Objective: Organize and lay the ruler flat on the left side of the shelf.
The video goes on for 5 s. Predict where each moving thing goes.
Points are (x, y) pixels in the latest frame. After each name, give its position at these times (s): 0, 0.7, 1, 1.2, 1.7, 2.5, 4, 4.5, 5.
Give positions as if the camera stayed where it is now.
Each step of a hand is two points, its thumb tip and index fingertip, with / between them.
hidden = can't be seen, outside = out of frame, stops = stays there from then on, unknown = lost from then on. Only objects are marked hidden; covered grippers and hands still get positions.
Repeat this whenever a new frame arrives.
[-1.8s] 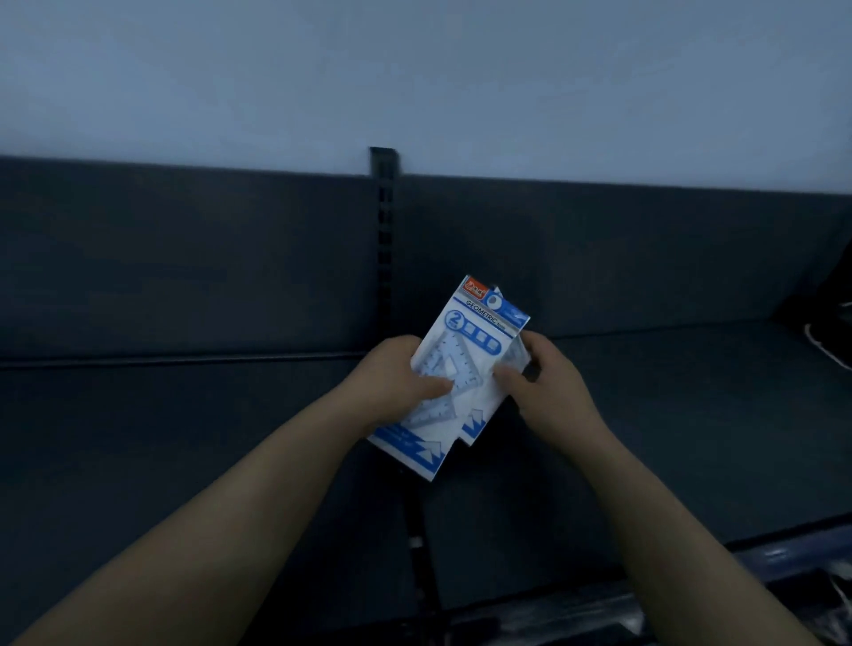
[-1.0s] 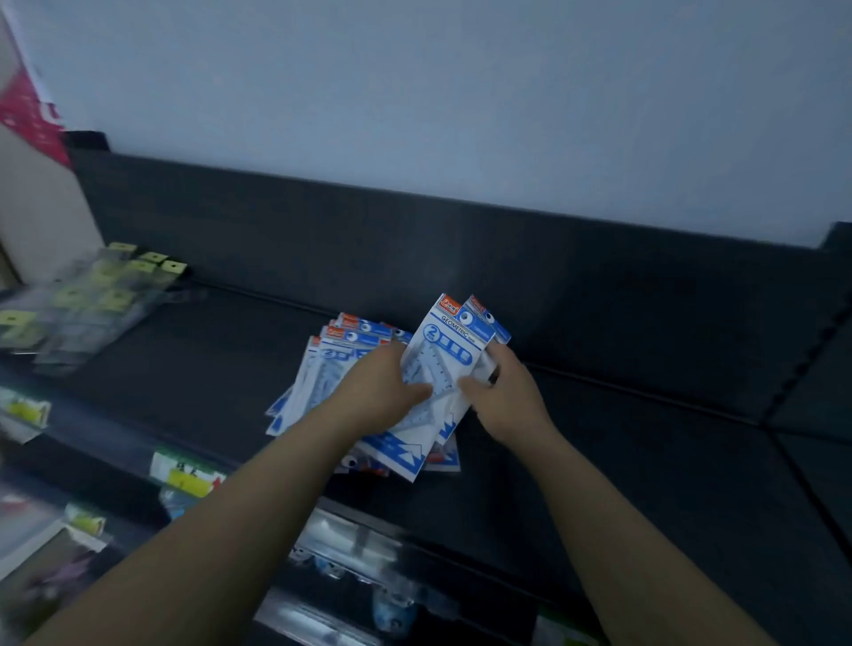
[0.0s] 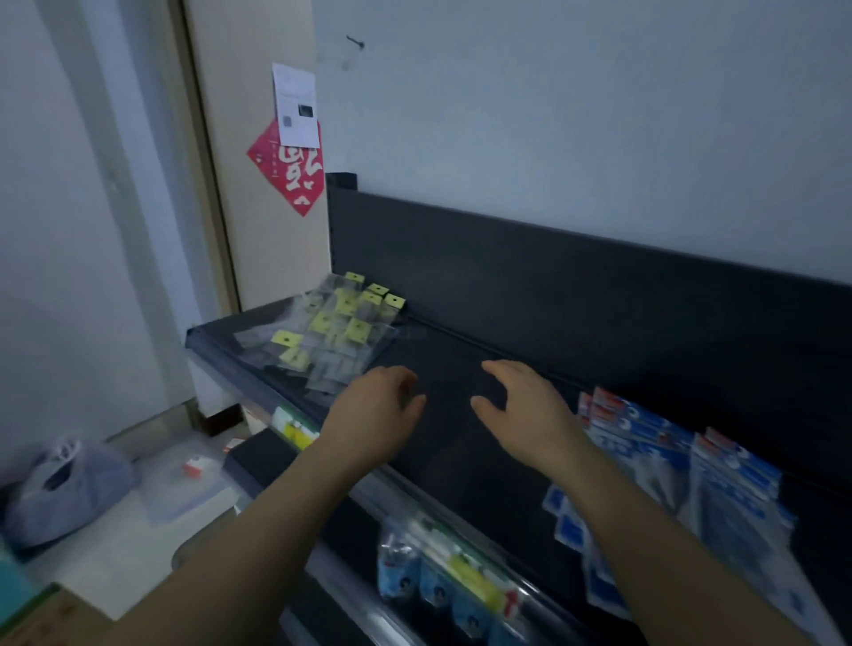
pile of yellow-tagged ruler packs: (333, 330) (328, 325) (331, 322) (328, 317) (318, 313) (305, 318) (290, 309) stops
left hand: (424, 391)/(414, 373) (332, 333)/(327, 304) (335, 335)/(331, 306) (331, 329)/(331, 301) (312, 317)/(316, 300) (282, 311)/(286, 303) (296, 317)/(287, 309) (297, 318)/(297, 305) (309, 327)/(307, 296)
right hand: (472, 391)/(483, 354) (353, 343)/(372, 333) (343, 342)/(363, 339) (336, 335)/(359, 328) (330, 332)/(344, 344) (358, 329)/(356, 345) (326, 314)/(334, 334) (385, 327)/(381, 332) (326, 338)/(343, 341)

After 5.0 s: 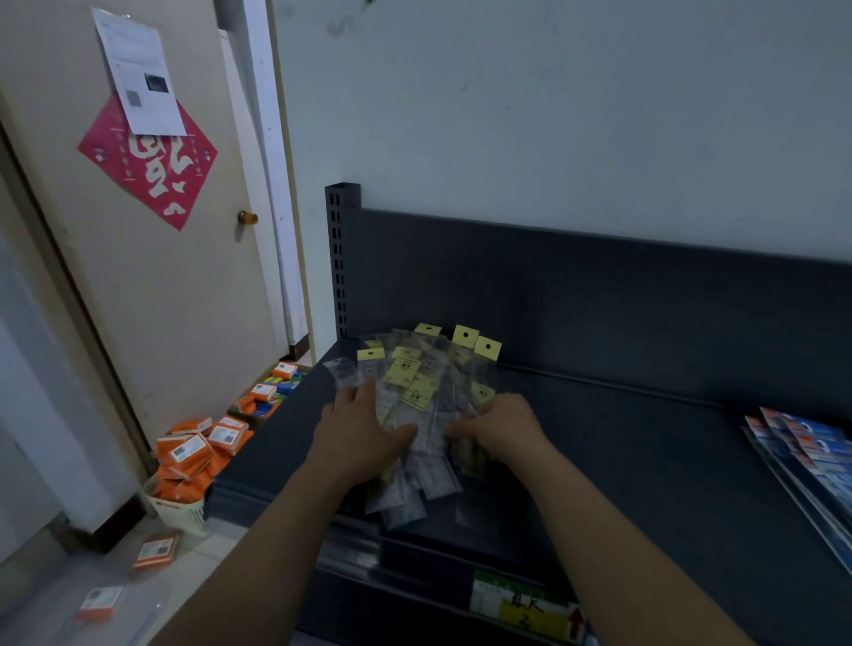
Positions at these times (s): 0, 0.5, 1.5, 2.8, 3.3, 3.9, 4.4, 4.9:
pile of yellow-tagged ruler packs: (419, 410) (413, 413) (478, 415) (478, 415) (478, 415) (456, 429) (457, 427) (472, 417)
bunch of clear sleeved rulers: hidden hidden (538, 406) (657, 457) (441, 379) (330, 432) (316, 426) (310, 426)
left hand: (414, 423)/(371, 373) (405, 422)/(369, 375) (547, 400)/(542, 412) (650, 396)/(660, 393) (448, 362)/(465, 366) (366, 421)/(354, 416) (352, 412)/(329, 394) (340, 407)/(318, 394)
right hand: (442, 432)/(468, 430) (443, 425)/(455, 428) (605, 365)/(600, 390) (675, 499)/(674, 490) (510, 402)/(502, 382) (429, 412)/(441, 375) (422, 412)/(417, 380) (348, 427)/(363, 390)

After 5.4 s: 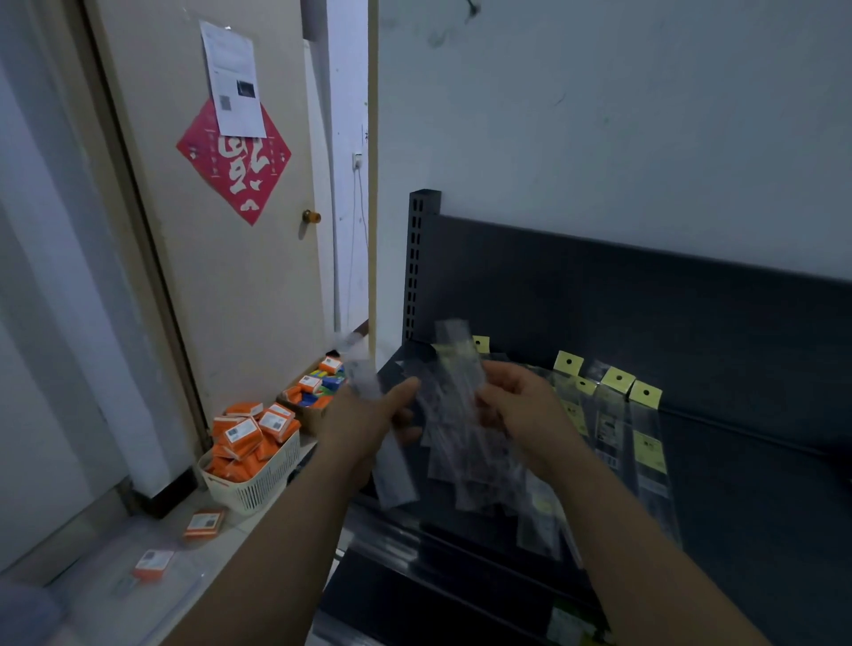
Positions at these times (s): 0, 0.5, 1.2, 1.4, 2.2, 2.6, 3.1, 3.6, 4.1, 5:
bunch of clear sleeved rulers: (377, 424) (407, 396) (407, 420) (417, 422) (473, 406) (582, 409) (569, 394) (416, 398) (415, 418) (402, 415)
left hand: (415, 383)/(397, 388) (434, 372)/(437, 367) (425, 392)/(435, 387) (427, 390)/(441, 397) (501, 377)/(497, 388) (622, 395)/(615, 409) (576, 369)/(595, 379) (436, 378)/(442, 379) (439, 389)/(446, 394) (417, 394)/(427, 395)
right hand: (475, 390)/(466, 371) (469, 417)/(464, 395) (504, 398)/(496, 384) (463, 420)/(512, 436) (564, 400)/(565, 412) (605, 440)/(599, 431) (615, 431)/(611, 423) (465, 436)/(504, 433) (486, 404)/(495, 421) (444, 398)/(428, 400)

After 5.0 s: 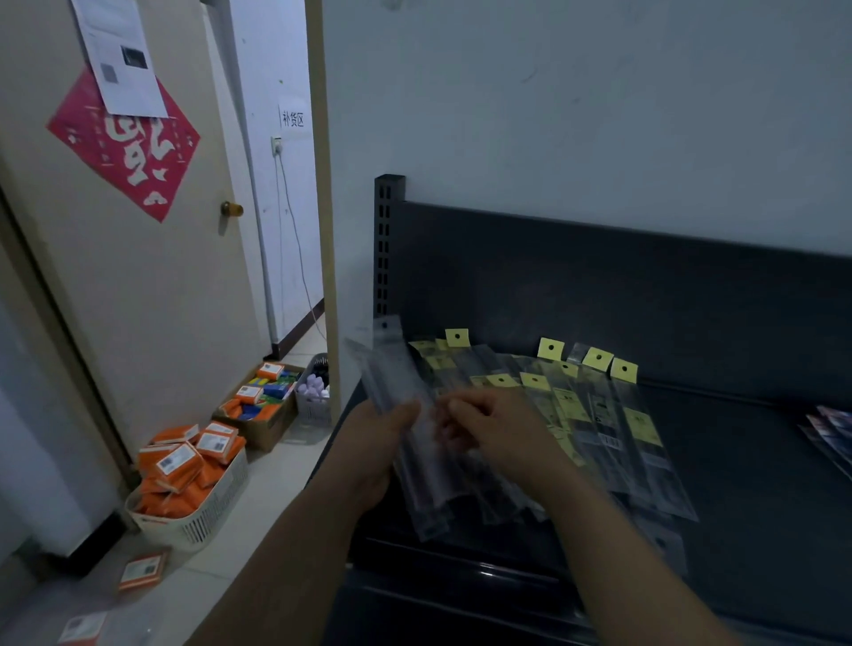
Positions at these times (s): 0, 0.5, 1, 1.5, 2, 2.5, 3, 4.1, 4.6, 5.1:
bunch of clear sleeved rulers: (406, 429) (390, 435) (431, 413) (431, 402) (416, 396) (394, 423) (392, 425) (379, 433) (395, 417) (439, 411)
left hand: (419, 403)/(429, 402) (401, 404)/(413, 416) (451, 367)/(465, 379) (436, 350)/(461, 379) (419, 349)/(439, 369) (424, 382)/(420, 389) (421, 384)/(419, 389) (408, 384)/(411, 392) (421, 354)/(422, 371) (458, 359)/(457, 361)
right hand: (451, 404)/(434, 409) (492, 417)/(503, 442) (491, 394)/(482, 397) (453, 429)/(459, 401) (455, 415)/(456, 417) (475, 426)/(502, 437) (511, 401)/(519, 413) (437, 422)/(451, 425) (487, 373)/(487, 389) (531, 366)/(525, 370)

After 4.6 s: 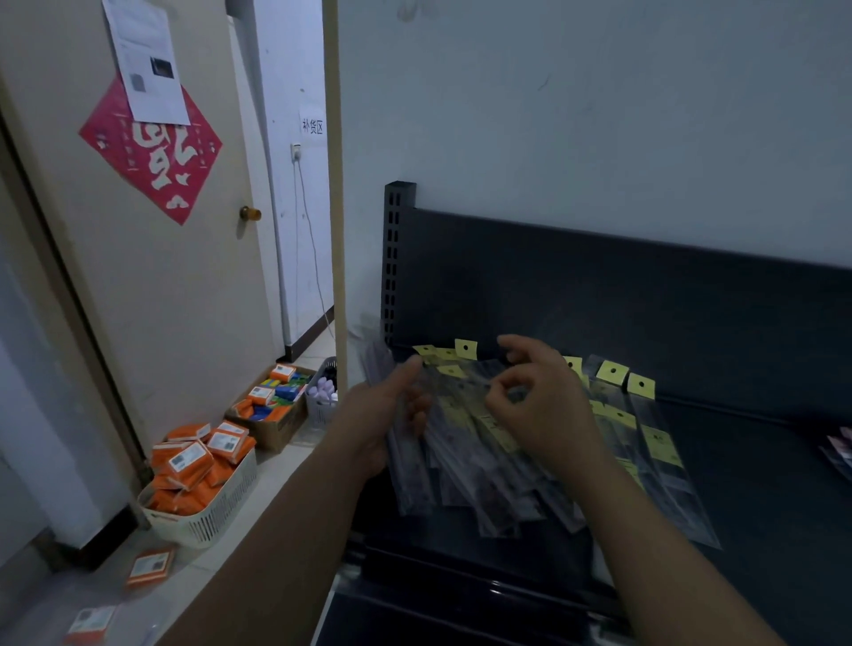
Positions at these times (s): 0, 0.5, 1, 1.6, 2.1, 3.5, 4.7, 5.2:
bunch of clear sleeved rulers: (397, 424) (441, 419) (426, 376) (444, 392) (457, 411) (386, 444) (413, 437) (444, 405)
left hand: (424, 360)/(426, 378) (462, 367)/(460, 369) (451, 349)/(436, 336) (486, 341)/(500, 368) (495, 343)/(491, 372) (394, 409)/(407, 411) (433, 395)/(439, 399) (455, 359)/(465, 362)
right hand: (491, 382)/(490, 398) (534, 376)/(528, 380) (514, 409)/(512, 367) (520, 424)/(513, 371) (538, 391)/(521, 379) (452, 459)/(487, 463) (444, 437)/(455, 466) (477, 428)/(474, 417)

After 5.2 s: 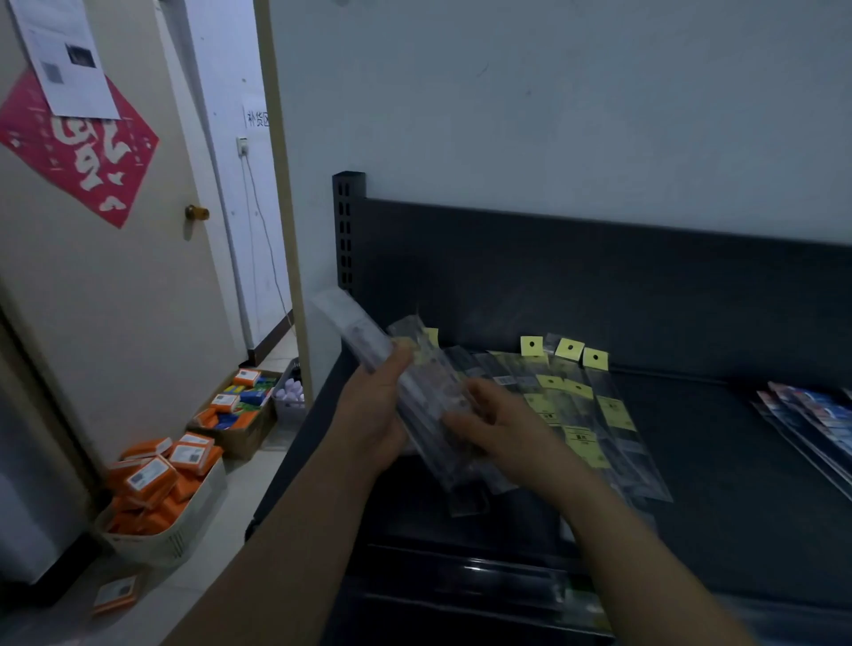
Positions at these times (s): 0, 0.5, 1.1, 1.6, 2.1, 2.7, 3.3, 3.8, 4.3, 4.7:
pile of yellow-tagged ruler packs: (546, 413) (546, 413) (546, 413) (546, 413) (546, 413) (527, 418) (486, 418) stops
bunch of clear sleeved rulers: (406, 393) (453, 407) (508, 366) (539, 398) (612, 414) (716, 396) (664, 423) (702, 431) (702, 428) (740, 413)
left hand: (414, 346)/(424, 349) (476, 372)/(493, 380) (530, 333)/(527, 330) (560, 359)/(552, 355) (609, 374)/(607, 380) (676, 426)/(639, 391) (588, 426)/(555, 374) (650, 421)/(645, 403) (659, 423)/(654, 390) (685, 404)/(681, 386)
right hand: (439, 413)/(435, 402) (515, 386)/(504, 354) (579, 390)/(554, 376) (626, 366)/(604, 356) (636, 408)/(616, 377) (731, 402)/(717, 413) (712, 443)/(693, 423) (749, 456)/(754, 426) (755, 443)/(742, 422) (803, 429)/(793, 411)

